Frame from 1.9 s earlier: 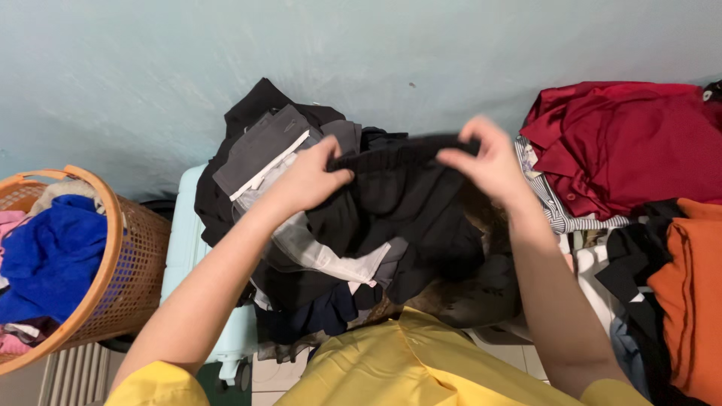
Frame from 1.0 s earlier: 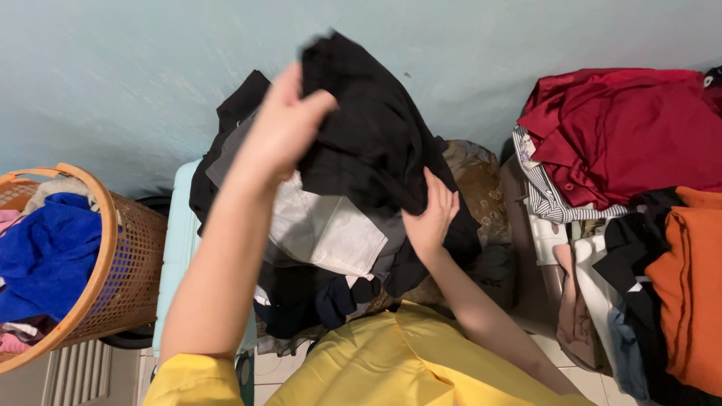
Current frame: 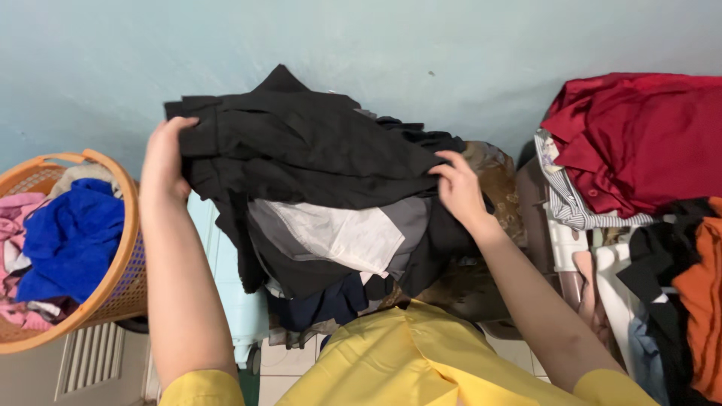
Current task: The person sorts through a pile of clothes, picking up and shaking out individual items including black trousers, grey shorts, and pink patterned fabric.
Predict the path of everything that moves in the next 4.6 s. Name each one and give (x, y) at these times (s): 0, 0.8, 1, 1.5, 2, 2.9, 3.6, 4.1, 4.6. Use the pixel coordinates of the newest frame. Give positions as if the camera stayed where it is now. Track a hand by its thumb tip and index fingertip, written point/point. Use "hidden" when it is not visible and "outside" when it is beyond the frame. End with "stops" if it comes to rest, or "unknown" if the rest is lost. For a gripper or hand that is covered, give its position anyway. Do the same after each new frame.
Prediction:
black trousers: (327, 152) (321, 147) (325, 148) (333, 142) (355, 132) (346, 157) stops
left hand: (190, 120)/(192, 116) (367, 211)/(372, 183) (359, 198)/(366, 173) (316, 148)/(328, 126) (322, 162)/(311, 146) (380, 191)/(357, 159) (436, 190)/(439, 184) (463, 206)/(450, 145) (488, 187)/(457, 148)
right hand: (441, 177)/(434, 169) (437, 175)/(433, 168) (442, 167)/(441, 163) (420, 192)/(420, 174) (546, 128)/(543, 99) (496, 180)/(488, 158) (489, 187)/(480, 168) (480, 169)/(469, 158) (472, 175)/(472, 160)

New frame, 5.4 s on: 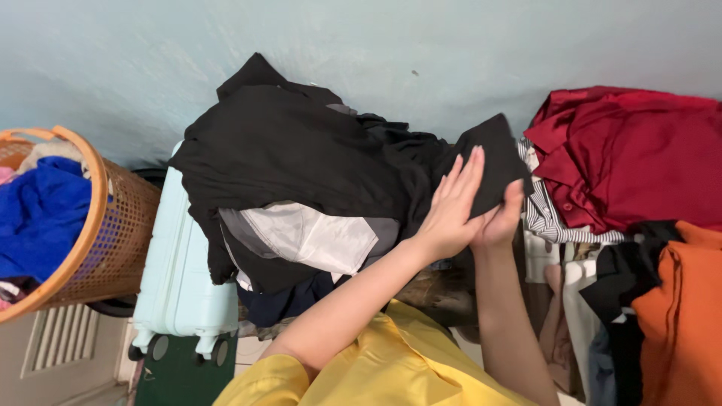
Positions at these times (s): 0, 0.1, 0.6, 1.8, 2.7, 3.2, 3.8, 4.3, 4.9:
black trousers: (327, 160) (323, 163) (264, 151) (288, 150) (309, 147) (334, 145) (218, 160) (349, 179) (339, 194)
left hand: (476, 217)/(477, 155) (480, 207)/(489, 154) (309, 124)/(282, 71) (192, 154)/(169, 138) (212, 124)/(225, 84) (320, 120)/(319, 90) (140, 138)/(131, 107) (376, 151)/(366, 115) (351, 155)/(333, 123)
right hand: (518, 182)/(497, 153) (478, 184)/(482, 155) (301, 71)/(300, 43) (218, 185)/(221, 127) (267, 127)/(281, 94) (342, 119)/(341, 94) (138, 210)/(140, 173) (371, 193)/(394, 187) (360, 194)/(372, 174)

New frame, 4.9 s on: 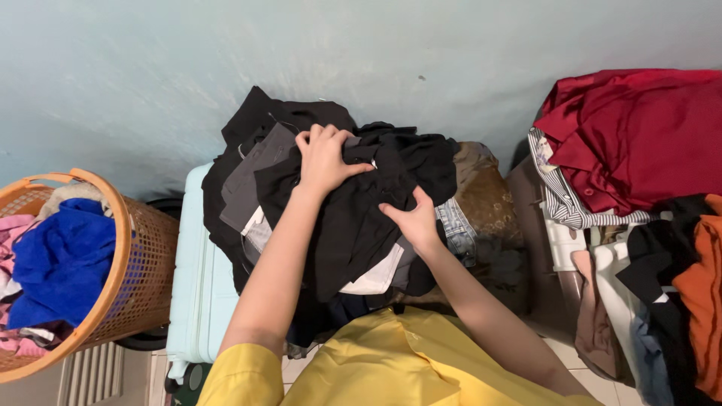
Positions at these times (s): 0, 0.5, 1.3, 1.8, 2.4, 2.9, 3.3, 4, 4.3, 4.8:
black trousers: (361, 209) (478, 172) (344, 165) (348, 164) (572, 120) (504, 149) (485, 160) (451, 197) stops
grey trousers with white pocket lining: (259, 186) (259, 186) (259, 186) (259, 186) (259, 186) (259, 186) (327, 202) (324, 208) (337, 197) (352, 191)
crumpled dark garment: (426, 158) (426, 158) (393, 156) (388, 151) (401, 140) stops
left hand: (370, 170)/(349, 140) (347, 188)/(353, 144) (243, 182)/(248, 170) (242, 170)/(260, 170) (461, 130)/(463, 131) (413, 169)/(408, 141) (325, 171)/(326, 156) (326, 176)/(312, 164) (375, 151)/(369, 143) (332, 161)/(277, 127)
right hand: (382, 207)/(391, 186) (420, 216)/(393, 178) (405, 176)/(430, 169) (397, 181)/(412, 166) (512, 152)/(548, 122) (450, 193)/(459, 164) (449, 176)/(456, 159) (376, 210)/(376, 186) (394, 162)/(382, 154) (403, 173)/(398, 154)

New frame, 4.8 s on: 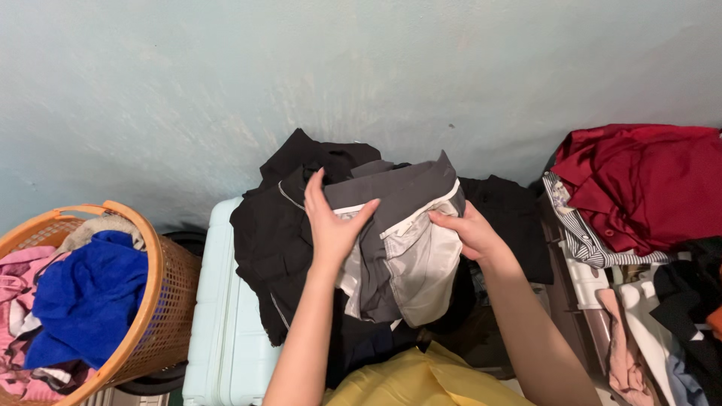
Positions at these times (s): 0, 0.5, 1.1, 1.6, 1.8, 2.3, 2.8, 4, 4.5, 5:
grey trousers with white pocket lining: (395, 231) (404, 233) (422, 232) (369, 240) (372, 244) (379, 248) (367, 247) (404, 227) (432, 184) (394, 184)
left hand: (373, 202)/(322, 170) (380, 205)/(371, 191) (366, 231)/(350, 216) (298, 186)/(280, 176) (333, 213)/(287, 187) (346, 208)/(330, 191) (313, 218)/(275, 205) (428, 210)/(382, 156) (399, 261)/(380, 228) (325, 210)/(317, 189)
right hand: (435, 213)/(427, 195) (456, 198)/(442, 178) (495, 186)/(493, 163) (423, 189)/(428, 171) (394, 239)/(401, 199) (420, 227)/(421, 209) (425, 204)/(436, 201) (416, 165)/(406, 162) (493, 119)/(467, 113) (486, 169)/(473, 163)

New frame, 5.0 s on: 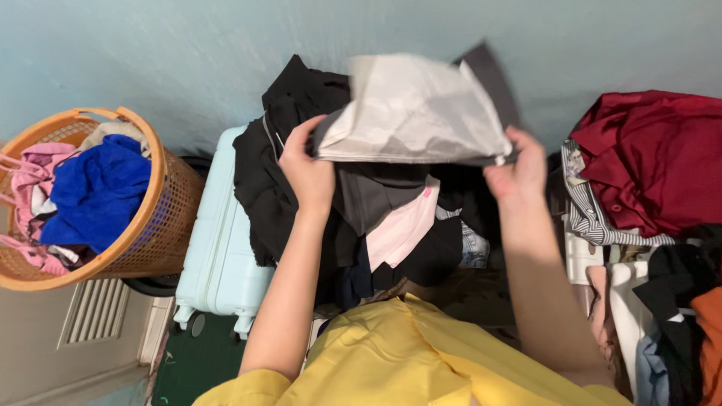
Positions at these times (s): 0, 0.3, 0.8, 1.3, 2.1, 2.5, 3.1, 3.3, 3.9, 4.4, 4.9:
grey trousers with white pocket lining: (406, 130) (398, 170) (401, 177) (406, 171) (456, 116) (415, 169) (441, 148) (463, 150) (359, 147) (378, 150) (381, 146)
left hand: (327, 144)/(321, 120) (355, 174)/(310, 137) (355, 168)/(362, 145) (407, 178)/(393, 142) (424, 68)/(430, 36) (385, 136)/(394, 124) (383, 164)/(385, 127) (384, 138)/(395, 111) (277, 158)/(273, 125) (239, 141)/(258, 142) (254, 108)/(248, 125)
right hand: (510, 128)/(498, 120) (481, 175)/(471, 170) (438, 181)/(459, 156) (422, 147)/(413, 134) (496, 131)/(497, 128) (442, 180)/(462, 117) (502, 126)/(500, 112) (533, 119)/(534, 109) (419, 189)/(412, 162) (330, 179)/(323, 143) (340, 138)/(335, 114)

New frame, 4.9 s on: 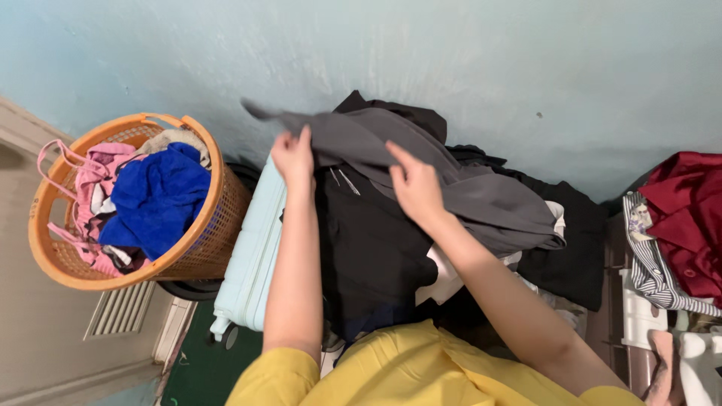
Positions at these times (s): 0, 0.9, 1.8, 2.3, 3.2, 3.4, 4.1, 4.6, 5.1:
grey trousers with white pocket lining: (423, 175) (414, 190) (370, 176) (432, 197) (404, 196) (407, 196) (402, 198) (419, 189) (409, 192)
left hand: (308, 123)/(300, 139) (291, 155)/(287, 147) (234, 135)/(225, 133) (353, 143)/(344, 135) (380, 189)/(377, 181) (380, 189)/(378, 182) (380, 183)/(375, 182) (405, 189)/(421, 165) (451, 216)/(455, 183)
right hand: (391, 164)/(389, 140) (378, 221)/(373, 209) (547, 224)/(547, 245) (554, 186)/(562, 177) (511, 216)/(509, 227) (507, 217)/(502, 231) (493, 223)/(485, 228) (481, 203)/(535, 188) (480, 186)/(472, 177)

